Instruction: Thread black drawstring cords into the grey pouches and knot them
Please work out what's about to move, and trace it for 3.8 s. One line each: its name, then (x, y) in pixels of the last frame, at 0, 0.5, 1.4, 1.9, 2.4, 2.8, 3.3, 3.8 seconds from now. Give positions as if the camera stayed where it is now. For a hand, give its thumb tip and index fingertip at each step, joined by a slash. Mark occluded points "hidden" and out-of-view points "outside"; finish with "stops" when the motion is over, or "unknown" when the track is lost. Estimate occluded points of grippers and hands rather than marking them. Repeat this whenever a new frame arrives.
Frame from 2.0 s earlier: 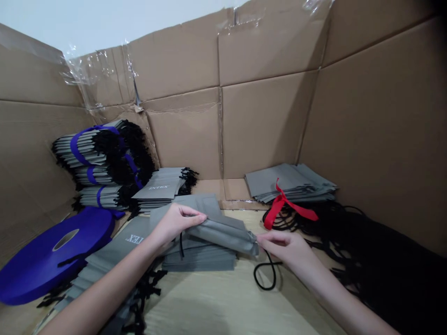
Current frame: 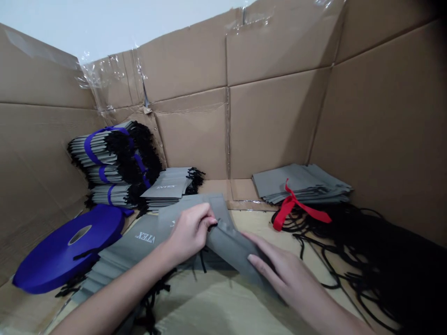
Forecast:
grey fabric pouch: (241, 255) (249, 262) (241, 248) (240, 247) (244, 247) stops
black drawstring cord: hidden (212, 228) (206, 213) (281, 295) (285, 294) (283, 290) (202, 218) (286, 291)
left hand: (209, 215)/(210, 226) (207, 214)/(209, 227) (210, 208)/(205, 216) (211, 213)/(207, 219) (215, 212)/(210, 221) (205, 198)/(200, 219) (199, 194)/(197, 220) (215, 210)/(204, 226)
right hand: (253, 252)/(245, 237) (256, 253)/(264, 268) (256, 251)/(259, 258) (255, 251)/(264, 265) (255, 250)/(274, 262) (257, 249)/(279, 259) stops

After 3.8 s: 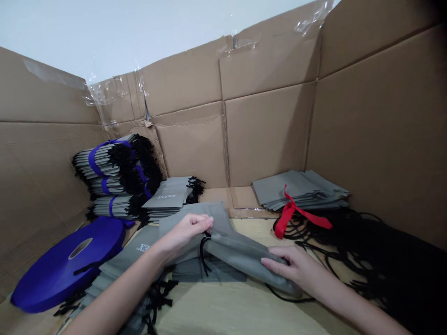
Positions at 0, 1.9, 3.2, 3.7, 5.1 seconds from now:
grey fabric pouch: (244, 258) (246, 276) (253, 260) (253, 249) (244, 274)
black drawstring cord: (286, 299) (208, 219) (312, 315) (307, 306) (316, 302)
left hand: (214, 219)/(204, 235) (213, 222)/(204, 229) (200, 204)/(201, 211) (188, 197)/(190, 204) (207, 226)/(206, 225)
right hand: (258, 259)/(283, 270) (254, 261)/(252, 278) (276, 242)/(265, 242) (278, 234)/(268, 236) (275, 243)/(278, 254)

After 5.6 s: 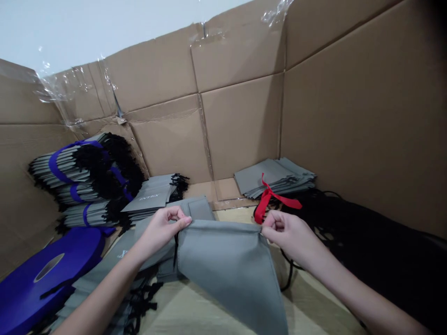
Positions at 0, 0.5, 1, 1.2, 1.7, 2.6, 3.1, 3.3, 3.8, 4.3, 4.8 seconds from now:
grey fabric pouch: (229, 270) (225, 277) (241, 257) (236, 259) (231, 257) (230, 266) (220, 277) (222, 276) (231, 277) (224, 269) (230, 258)
black drawstring cord: (289, 275) (288, 275) (289, 254) (287, 251) (278, 255) (281, 260) (281, 274) (282, 273) (285, 277) (280, 274) (270, 265)
thin metal threading needle: hidden hidden (182, 209) (180, 206) (176, 210) (174, 209) (183, 221) hidden hidden hidden (191, 206)
left hand: (192, 218)/(182, 227) (192, 220)/(185, 225) (180, 206)/(177, 211) (172, 202)/(172, 206) (171, 205)/(168, 215) (169, 205)/(167, 211) (185, 214)/(181, 224) (187, 216)/(186, 223) (190, 221)/(195, 221) (186, 215)/(182, 226) (182, 206)/(181, 214)
right hand: (264, 230)/(270, 232) (253, 238)/(264, 244) (261, 223)/(278, 229) (262, 219)/(275, 226) (260, 218)/(265, 231) (259, 219)/(268, 234) (254, 225)/(261, 240) (254, 223)/(263, 237) (258, 221)/(258, 232) (255, 224)/(260, 233) (256, 220)/(261, 228)

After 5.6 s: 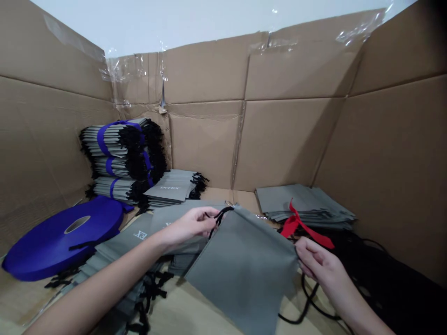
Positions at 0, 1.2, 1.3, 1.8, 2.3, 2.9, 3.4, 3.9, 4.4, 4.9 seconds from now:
grey fabric pouch: (243, 267) (257, 278) (253, 279) (249, 284) (249, 282) (247, 286) (250, 288) (250, 289) (241, 311) (246, 307)
black drawstring cord: (302, 312) (208, 201) (210, 209) (217, 227) (218, 213) (219, 226) (221, 224) (208, 207) (299, 296) (301, 283)
left hand: (222, 220)/(225, 223) (189, 183)/(189, 188) (193, 187)/(194, 194) (220, 216)/(223, 209) (221, 214)/(223, 217) (220, 218)/(224, 219) (219, 223)/(224, 221) (196, 191)/(195, 191) (230, 248)/(223, 255) (224, 247)/(215, 260)
right hand: (296, 243)/(302, 261) (296, 243)/(305, 262) (294, 244)/(304, 263) (292, 245)/(300, 262) (290, 245)/(297, 262) (287, 246)/(294, 263) (286, 246)/(296, 263) (286, 246)/(297, 264) (278, 254)/(278, 264) (295, 256)/(295, 270)

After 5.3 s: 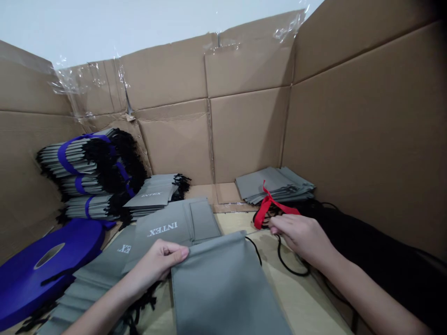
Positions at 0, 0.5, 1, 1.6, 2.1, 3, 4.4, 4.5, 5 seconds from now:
grey fabric pouch: (223, 290) (206, 290) (180, 284) (188, 306) (193, 304) (191, 296) (189, 310) (203, 315) (237, 327)
black drawstring cord: (255, 248) (228, 238) (209, 230) (221, 250) (229, 250) (236, 245) (232, 262) (236, 261) (249, 246)
thin metal threading needle: (257, 232) (269, 222) (278, 214) (255, 233) stops
left hand: (192, 250)/(192, 271) (177, 255)/(170, 279) (160, 244)/(159, 259) (159, 257)/(163, 263) (163, 255)/(147, 273) (166, 254)/(156, 276) unknown

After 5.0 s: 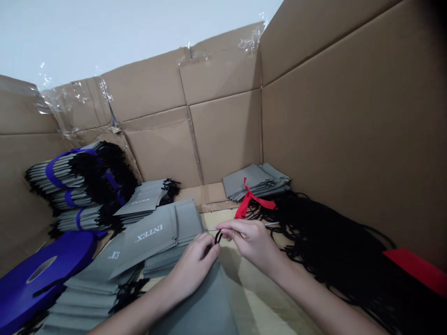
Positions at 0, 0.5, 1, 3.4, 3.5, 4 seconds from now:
grey fabric pouch: (203, 307) (190, 304) (177, 291) (192, 281) (194, 280) (186, 297)
black drawstring cord: (218, 237) (219, 239) (216, 239) (206, 243) (208, 245) (209, 269)
left hand: (219, 246)/(219, 255) (209, 246)/(210, 258) (206, 244)/(207, 259) (202, 240)/(207, 257) (202, 244)/(207, 256) (203, 272)/(207, 263)
right hand: (225, 229)/(216, 232) (238, 228)/(231, 235) (225, 224)/(239, 240) (205, 250)/(212, 253) (206, 251)/(213, 256) (211, 263)/(209, 273)

